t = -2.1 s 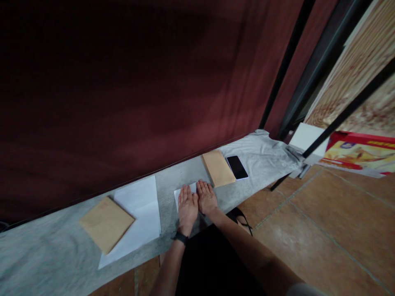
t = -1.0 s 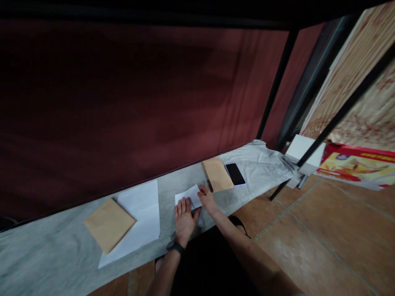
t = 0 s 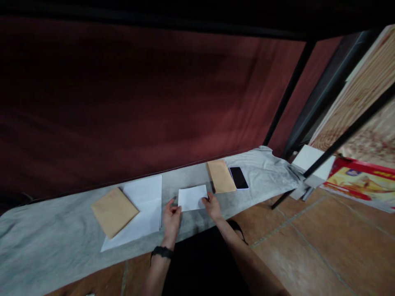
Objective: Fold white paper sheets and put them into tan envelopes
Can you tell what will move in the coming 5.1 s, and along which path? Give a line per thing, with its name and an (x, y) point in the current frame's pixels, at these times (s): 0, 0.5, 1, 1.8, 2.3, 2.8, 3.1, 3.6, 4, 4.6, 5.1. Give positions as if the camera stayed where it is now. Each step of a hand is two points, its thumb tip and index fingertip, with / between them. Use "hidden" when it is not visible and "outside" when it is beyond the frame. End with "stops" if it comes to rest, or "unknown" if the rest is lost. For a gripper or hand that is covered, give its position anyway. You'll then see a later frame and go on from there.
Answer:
left hand: (180, 207)/(175, 200) (181, 211)/(179, 203) (199, 210)/(197, 199) (191, 214)/(187, 204) (197, 207)/(195, 198) (192, 207)/(189, 196) (192, 207)/(189, 196) (192, 208)/(190, 196) (187, 212)/(184, 201) (197, 216)/(195, 203) (195, 218)/(191, 206)
right hand: (202, 198)/(202, 195) (200, 204)/(198, 193) (197, 212)/(194, 200) (196, 207)/(196, 197) (198, 208)/(196, 197) (196, 207)/(196, 196) (196, 207)/(196, 197) (195, 205)/(194, 196) (199, 205)/(198, 195) stops

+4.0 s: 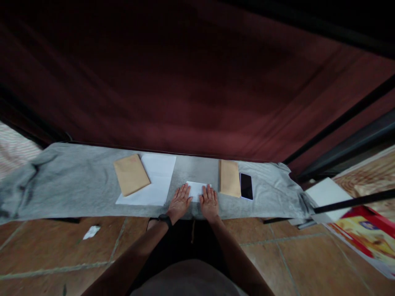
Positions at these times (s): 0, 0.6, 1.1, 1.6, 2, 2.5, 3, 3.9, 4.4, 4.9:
left hand: (191, 199)/(190, 188) (198, 206)/(199, 194) (196, 207)/(196, 195) (194, 206)/(191, 193) (192, 207)/(189, 194) (206, 202)/(205, 191) (195, 199)/(195, 187) (196, 195)/(194, 184) (193, 196)/(191, 185) (187, 191)/(189, 186)
right hand: (202, 197)/(204, 187) (202, 197)/(204, 187) (202, 197)/(205, 188) (201, 203)/(203, 192) (205, 213)/(206, 201) (206, 213)/(207, 201) (200, 200)/(201, 191) (202, 196)/(205, 187) stops

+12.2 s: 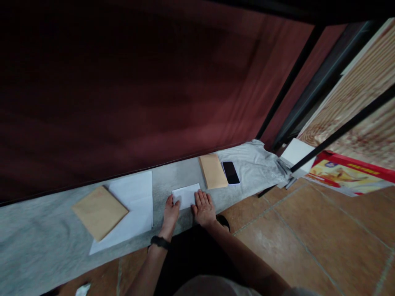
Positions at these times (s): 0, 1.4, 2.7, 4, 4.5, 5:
right hand: (192, 206)/(195, 193) (204, 196)/(202, 190) (193, 201)/(194, 190) stops

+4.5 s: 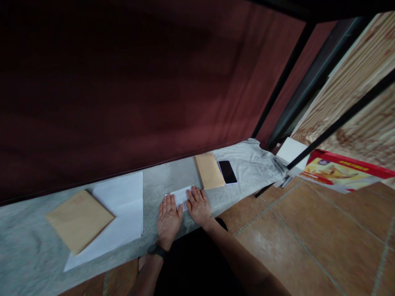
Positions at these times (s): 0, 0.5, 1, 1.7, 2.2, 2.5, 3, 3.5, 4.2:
left hand: (180, 208)/(174, 196) (186, 205)/(185, 194) (182, 207)/(178, 195) (183, 206)/(178, 195) (180, 209)/(175, 198) (189, 214)/(186, 201) (188, 215)/(186, 202) (180, 200)/(181, 192) (168, 204)/(160, 196)
right hand: (186, 203)/(188, 192) (188, 203)/(188, 192) (187, 203)/(189, 192) (188, 206)/(187, 196) (193, 209)/(194, 197) (196, 206)/(195, 196) (197, 198)/(193, 198) (195, 193)/(189, 194) (193, 199)/(193, 191)

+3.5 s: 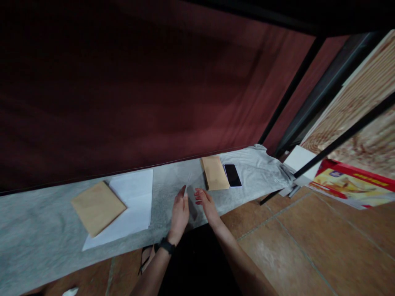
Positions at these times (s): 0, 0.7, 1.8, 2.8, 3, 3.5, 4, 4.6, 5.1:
left hand: (186, 196)/(187, 189) (174, 200)/(168, 192) (190, 200)/(188, 191) (182, 203)/(175, 193) (186, 210)/(182, 198) (190, 220)/(189, 205) (191, 222)/(184, 205) (188, 220)/(181, 206) (183, 201)/(179, 192)
right hand: (200, 192)/(195, 192) (197, 197)/(198, 191) (192, 202)/(192, 193) (192, 199)/(194, 189) (192, 199)/(194, 189) (191, 208)/(190, 198) (197, 215)/(196, 202) stops

